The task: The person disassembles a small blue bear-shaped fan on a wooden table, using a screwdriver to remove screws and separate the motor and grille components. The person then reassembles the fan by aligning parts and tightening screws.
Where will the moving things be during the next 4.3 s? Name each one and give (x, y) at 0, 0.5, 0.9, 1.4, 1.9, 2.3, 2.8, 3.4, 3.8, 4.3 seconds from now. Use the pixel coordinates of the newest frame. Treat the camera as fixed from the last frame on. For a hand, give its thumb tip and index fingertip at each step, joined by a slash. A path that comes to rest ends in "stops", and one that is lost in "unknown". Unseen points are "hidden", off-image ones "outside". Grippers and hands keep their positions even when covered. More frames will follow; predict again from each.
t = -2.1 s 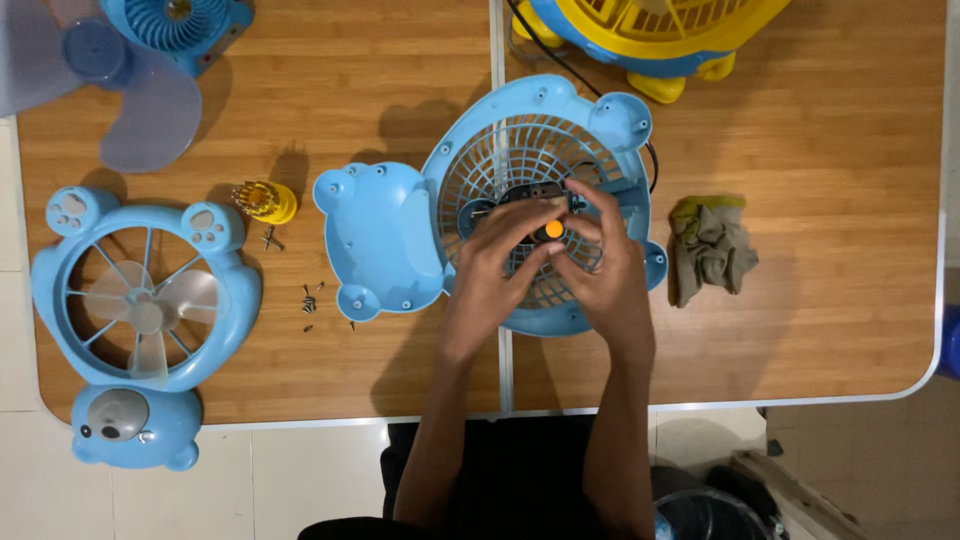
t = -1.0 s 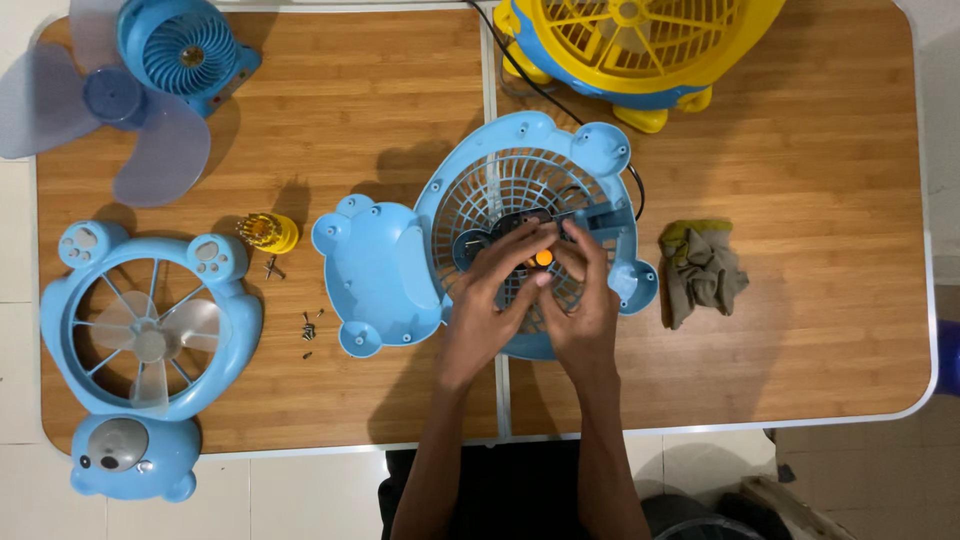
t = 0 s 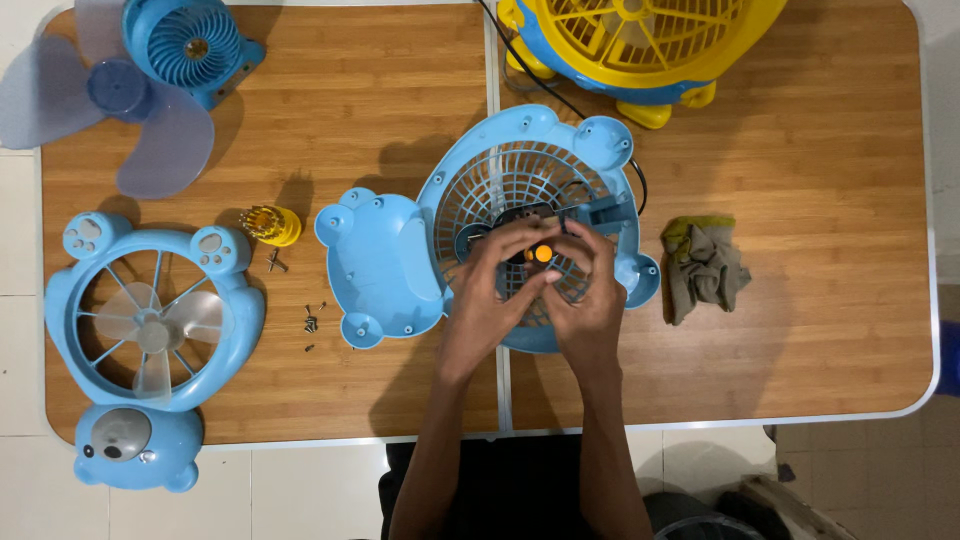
right hand: (539, 273)/(570, 225) (537, 273)/(566, 221) (536, 270)/(569, 211) (535, 271)/(562, 217) (533, 269)/(563, 215) (535, 277)/(555, 219) (534, 275)/(554, 229) (538, 276)/(557, 227) (526, 274)/(553, 222) (527, 275)/(549, 220)

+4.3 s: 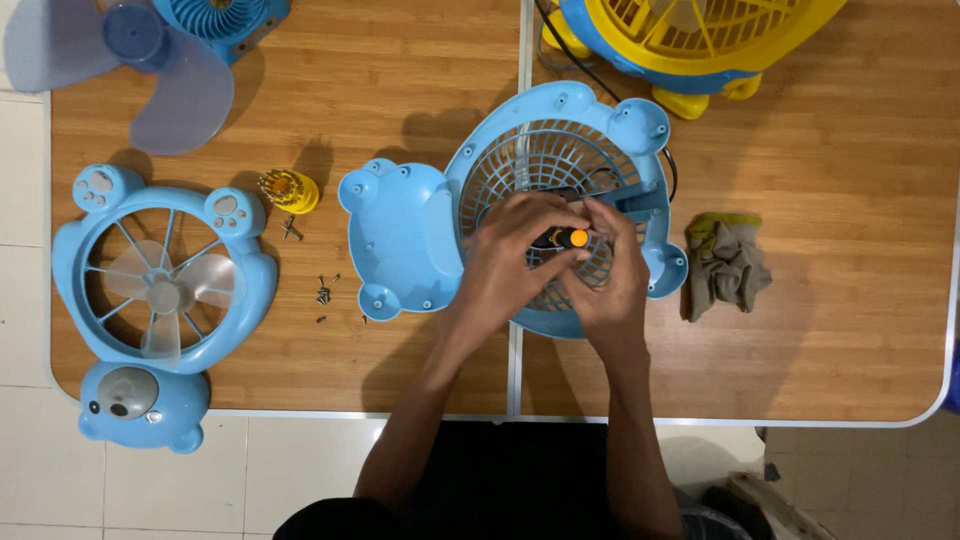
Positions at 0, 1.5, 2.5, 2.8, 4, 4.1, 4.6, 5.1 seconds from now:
black screwdriver with orange cap: (564, 237) (578, 182) (564, 187) (566, 187) (559, 197) (557, 199) (564, 199) (566, 201)
left hand: (585, 259)/(585, 219) (557, 201)/(568, 166) (563, 202)/(576, 164) (564, 202)/(578, 166) (573, 215)/(589, 164) (572, 218)/(587, 166) (575, 217)/(586, 174) (579, 218)/(573, 183)
right hand: (561, 261)/(592, 205) (567, 192)/(585, 156) (555, 200)/(568, 170) (552, 200)/(573, 168) (553, 209)/(577, 180) (560, 205)/(577, 183) (570, 210)/(576, 182) (561, 214)/(575, 180)

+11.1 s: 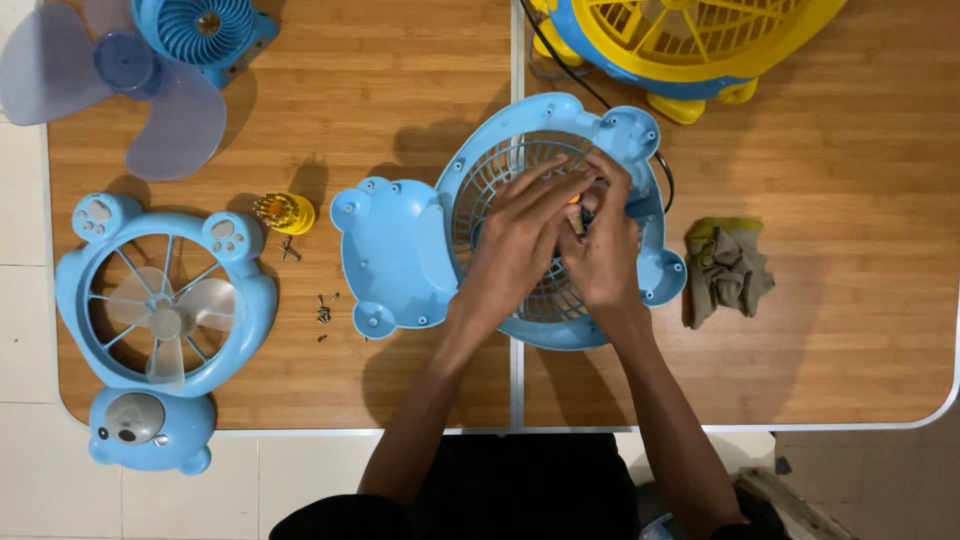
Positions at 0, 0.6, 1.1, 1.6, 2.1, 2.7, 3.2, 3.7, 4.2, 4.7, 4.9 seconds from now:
black screwdriver with orange cap: (573, 199) (549, 193) (556, 193) (559, 193) (558, 193) (557, 189) (554, 197) (552, 198) (550, 194) (554, 194) (560, 191)
left hand: (566, 211)/(587, 174) (564, 207)/(546, 177) (565, 208)/(553, 178) (568, 211)/(559, 175) (566, 209)/(562, 170) (567, 212)/(560, 148) (567, 213)/(552, 178) (566, 213)/(548, 179) (566, 210)/(545, 175) (563, 211)/(549, 175) (571, 218)/(554, 163)
right hand: (564, 209)/(598, 155) (549, 211)/(567, 157) (551, 204)/(573, 151) (555, 213)/(584, 146) (555, 213)/(584, 148) (548, 209)/(579, 155) (551, 215)/(576, 159) (549, 216)/(576, 163) (547, 219)/(567, 157) (555, 215)/(580, 145) (559, 213)/(583, 142)

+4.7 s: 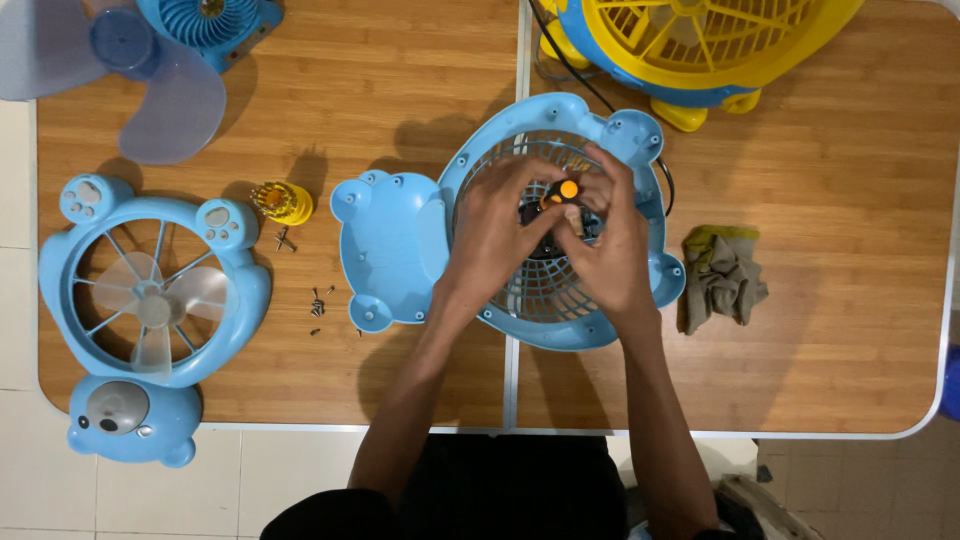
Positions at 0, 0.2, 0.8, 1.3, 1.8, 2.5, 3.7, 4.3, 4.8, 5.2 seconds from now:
black screwdriver with orange cap: (562, 193) (568, 191) (566, 189) (560, 196) (565, 195) (554, 199) (489, 198) (491, 190) (423, 210) (314, 256)
black motor bearing bracket: (546, 241) (546, 241) (546, 241) (546, 241) (546, 241) (546, 241) (537, 229) (535, 229) (463, 239) (350, 276)
left hand: (571, 211)/(558, 174) (579, 218)/(565, 162) (561, 207)/(572, 165) (570, 217)/(569, 171) (568, 212)/(565, 171) (574, 214)/(543, 185) (516, 205)/(479, 184) (512, 199)/(484, 174) (439, 215)/(444, 183) (339, 247)/(325, 224)
right hand: (562, 215)/(591, 146) (566, 213)/(594, 143) (557, 207)/(588, 147) (557, 220)/(584, 143) (558, 216)/(584, 154) (557, 217)/(571, 158) (540, 236)/(557, 207) (546, 233)/(554, 199) (476, 245)/(475, 200) (392, 269)/(373, 226)

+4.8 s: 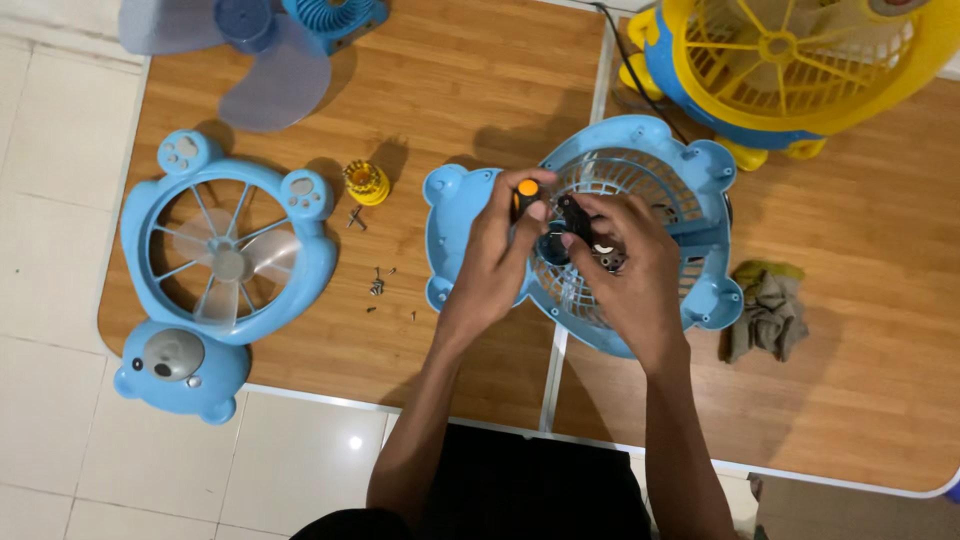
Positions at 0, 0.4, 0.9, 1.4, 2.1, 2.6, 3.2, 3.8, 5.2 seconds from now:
black screwdriver with orange cap: (525, 198) (419, 223) (323, 266) (293, 279) (287, 257) (289, 244) (285, 247) (276, 250) (273, 252)
black motor bearing bracket: (579, 224) (474, 240) (337, 276) (307, 276) (290, 241) (288, 230) (286, 228) (276, 225) (270, 217)
left hand: (541, 204)/(548, 177) (447, 217)/(435, 195) (357, 244)/(347, 232) (323, 260)/(321, 248) (321, 236)/(303, 212) (323, 228)/(305, 204) (326, 234)/(307, 212) (313, 227)/(290, 203) (314, 223)/(301, 220)
right hand: (565, 239)/(577, 196) (489, 247)/(486, 202) (379, 276)/(357, 236) (365, 270)/(355, 236) (352, 232)/(341, 197) (341, 223)/(330, 196) (343, 222)/(327, 196) (346, 222)/(323, 192) (330, 201)/(319, 162)

